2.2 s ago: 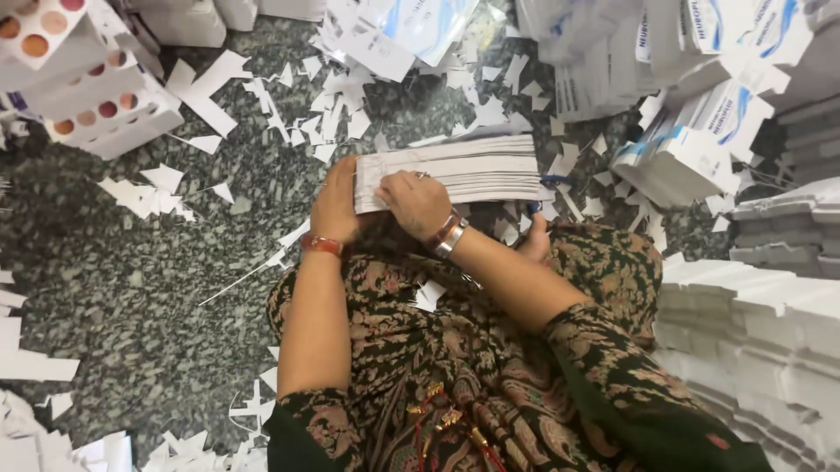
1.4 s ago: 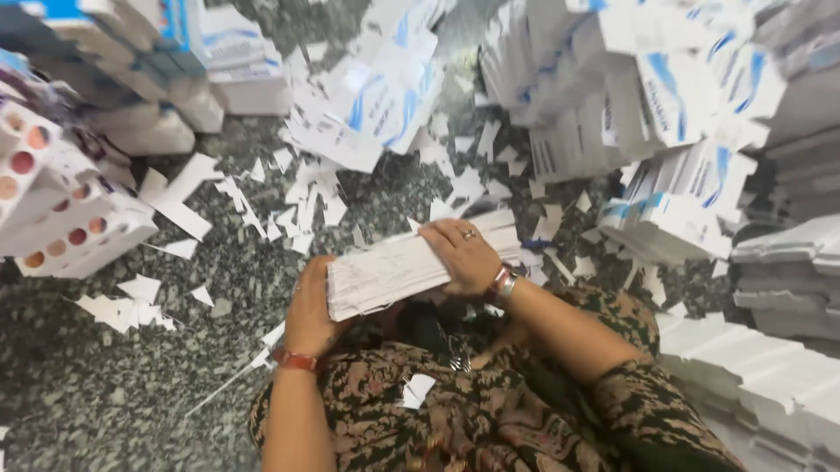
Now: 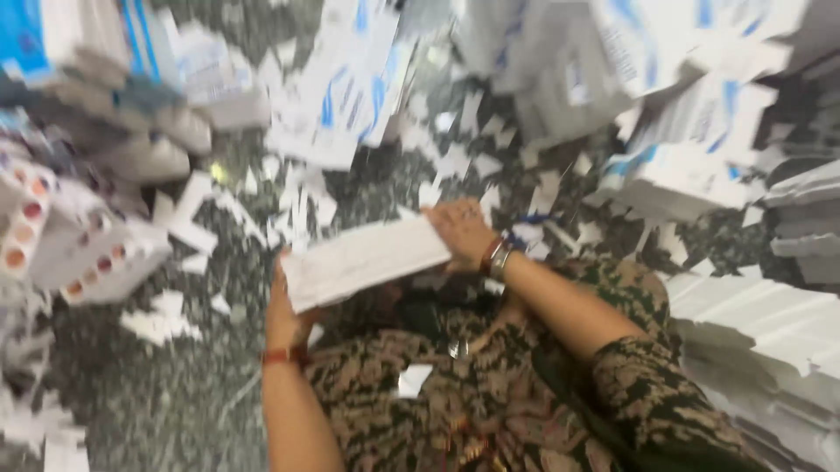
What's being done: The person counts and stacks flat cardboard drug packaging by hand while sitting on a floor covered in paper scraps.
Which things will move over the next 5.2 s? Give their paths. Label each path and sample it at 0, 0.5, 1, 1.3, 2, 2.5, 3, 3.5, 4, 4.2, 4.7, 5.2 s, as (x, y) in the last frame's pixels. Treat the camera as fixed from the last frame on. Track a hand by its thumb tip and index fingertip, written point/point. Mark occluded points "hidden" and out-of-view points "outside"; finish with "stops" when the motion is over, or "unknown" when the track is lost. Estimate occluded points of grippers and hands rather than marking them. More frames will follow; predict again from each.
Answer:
stack of flat white cardboard cartons: (383, 256) (386, 254) (377, 251) (379, 251) (381, 243) (378, 238) (391, 236) (387, 241) (391, 239) (387, 244) (381, 249) (380, 252)
left hand: (332, 285)/(315, 249) (323, 296)/(301, 260) (323, 303)/(310, 278) (326, 294)/(307, 277) (332, 269)/(318, 251) (397, 255)/(349, 219) (340, 225)/(293, 200) (459, 237)/(418, 199) (323, 247)/(298, 228) (310, 247)/(310, 246) (275, 240)/(281, 228) (322, 266)/(310, 249)
right hand: (446, 267)/(427, 202) (438, 265)/(421, 211) (427, 263)/(417, 214) (435, 250)/(421, 208) (427, 259)/(428, 206) (434, 247)/(424, 203) (460, 248)/(449, 207) (451, 237)/(445, 200) (452, 246)/(440, 202) (441, 247)/(429, 204) (451, 249)/(436, 205) (441, 255)/(429, 210)

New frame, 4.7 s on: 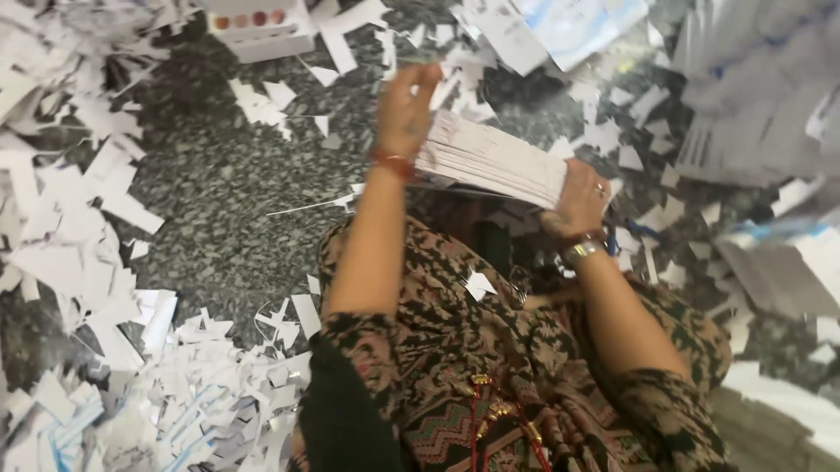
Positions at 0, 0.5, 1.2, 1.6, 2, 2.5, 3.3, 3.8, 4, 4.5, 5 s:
stack of flat white cardboard cartons: (501, 163) (504, 163) (513, 162) (512, 160) (508, 161) (508, 168) (511, 167) (509, 176) (504, 170) (505, 180) (519, 180)
left hand: (438, 80)/(440, 78) (461, 133)/(460, 111) (463, 150)/(452, 110) (470, 116)/(452, 111) (469, 133)/(465, 116) (463, 127)/(456, 111) (468, 125)/(452, 120) (447, 164)/(455, 131) (449, 152)/(449, 128) (451, 148)/(458, 124) (481, 135)/(470, 133)
right hand: (547, 210)/(569, 161) (539, 207)/(565, 160) (527, 195)/(567, 154) (529, 203)/(564, 158) (528, 204)/(567, 157) (531, 206)/(567, 161) (538, 206)/(568, 160) (527, 203)/(569, 168) (534, 211)/(564, 162) (543, 216)/(569, 172) (543, 217)/(577, 174)

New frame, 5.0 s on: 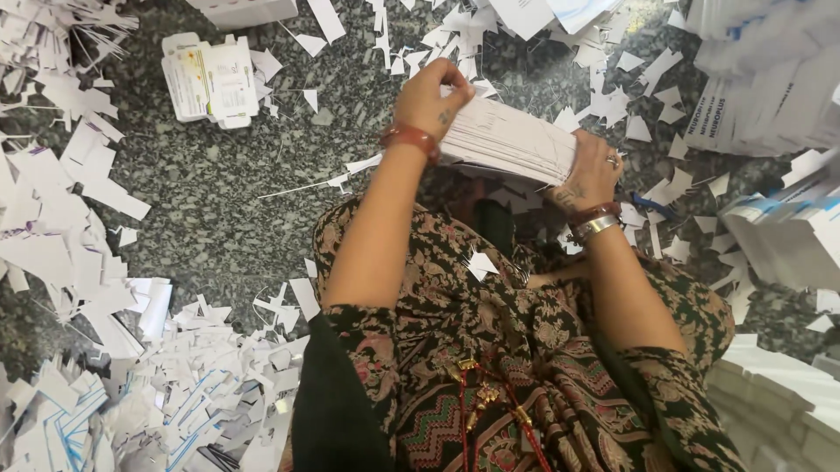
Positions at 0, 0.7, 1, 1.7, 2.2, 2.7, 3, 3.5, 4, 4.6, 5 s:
stack of flat white cardboard cartons: (514, 142) (503, 130) (501, 133) (513, 122) stops
left hand: (473, 92)/(461, 90) (466, 124)/(440, 72) (520, 191)/(499, 131) (465, 102)/(438, 90) (459, 131)/(452, 84) (463, 120)/(454, 78) (476, 89)/(442, 87) (457, 136)/(457, 72) (469, 94)/(440, 84) (472, 116)/(455, 73) (464, 103)/(434, 73)

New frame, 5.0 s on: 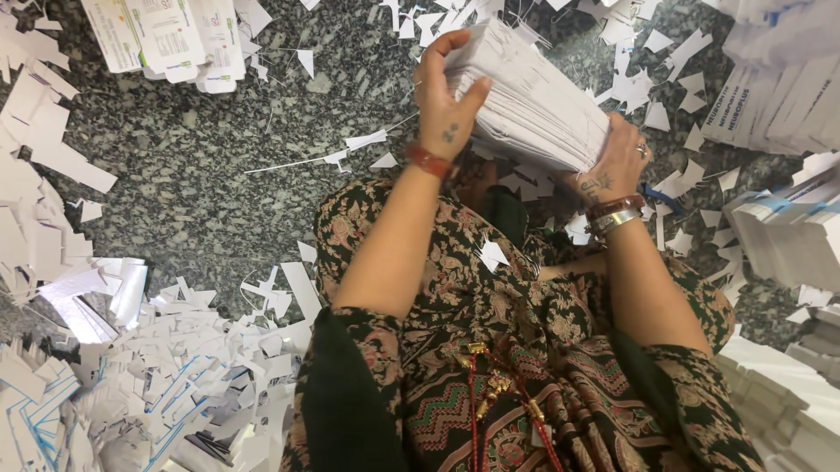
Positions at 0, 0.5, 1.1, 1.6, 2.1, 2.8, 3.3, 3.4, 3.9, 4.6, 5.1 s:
stack of flat white cardboard cartons: (541, 102) (541, 97) (534, 96) (547, 95) (545, 98) (556, 94) (526, 98) (519, 106) (546, 92) (547, 115) (546, 115)
left hand: (486, 77)/(457, 39) (475, 111)/(482, 71) (498, 109)/(496, 107) (493, 88)/(488, 46) (495, 27)/(475, 29) (525, 86)/outside (581, 171)/(574, 104) (584, 198)/(595, 129) (495, 73)/outside (503, 71)/(499, 55) (510, 32)/(484, 46)
right hand: (557, 171)/(609, 115) (560, 168)/(609, 114) (561, 167)/(602, 108) (562, 161)/(602, 104) (563, 159)/(607, 102) (570, 160)/(617, 101) (565, 153)/(596, 114) (559, 158)/(589, 113) (558, 169)/(606, 108) (561, 170)/(605, 111) (570, 168)/(604, 111)

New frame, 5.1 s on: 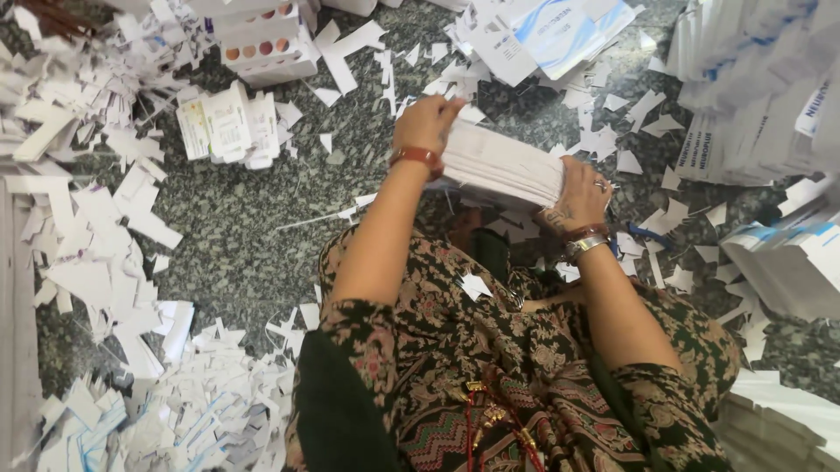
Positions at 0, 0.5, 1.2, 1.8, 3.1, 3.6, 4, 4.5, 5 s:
stack of flat white cardboard cartons: (509, 167) (509, 168) (502, 171) (501, 179) (496, 159) (499, 162) (501, 164) (493, 160) (498, 167)
left hand: (462, 106)/(446, 119) (460, 165)/(457, 118) (450, 122)/(436, 114) (450, 123)/(438, 120) (453, 178)/(448, 125) (452, 161)/(456, 153) (458, 156)/(437, 142) (495, 199)/(501, 180) (446, 175)/(441, 157)

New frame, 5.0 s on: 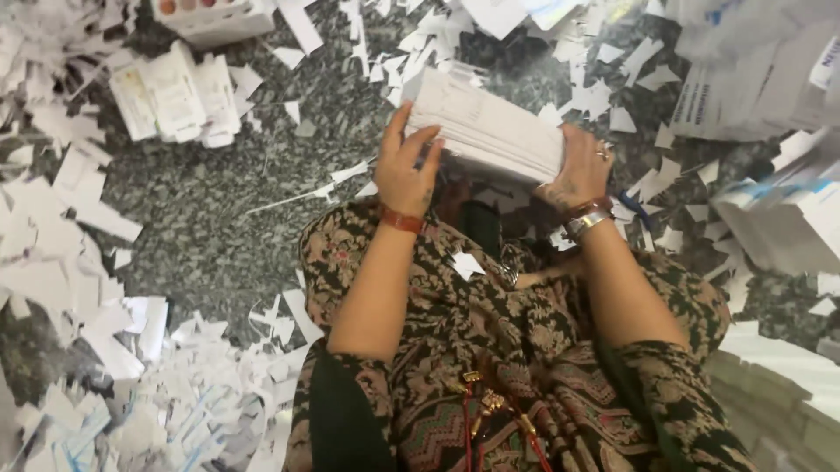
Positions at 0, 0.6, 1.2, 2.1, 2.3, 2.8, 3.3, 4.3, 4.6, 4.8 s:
stack of flat white cardboard cartons: (499, 131) (508, 135) (506, 139) (518, 137) (511, 138) (497, 156) (500, 169) (512, 140) stops
left hand: (443, 146)/(436, 126) (428, 117)/(404, 101) (477, 157)/(509, 95) (485, 169)/(499, 97) (495, 167)/(499, 90) (452, 100)/(426, 90) (441, 81)/(438, 87) (457, 197)/(405, 149) (450, 188)/(425, 162) (453, 183)/(431, 162)
right hand: (532, 184)/(564, 129) (544, 176)/(571, 120) (542, 191)/(580, 116) (541, 183)/(577, 99) (546, 177)/(566, 111) (552, 186)/(569, 130) (549, 191)/(571, 137) (534, 180)/(575, 127) stops

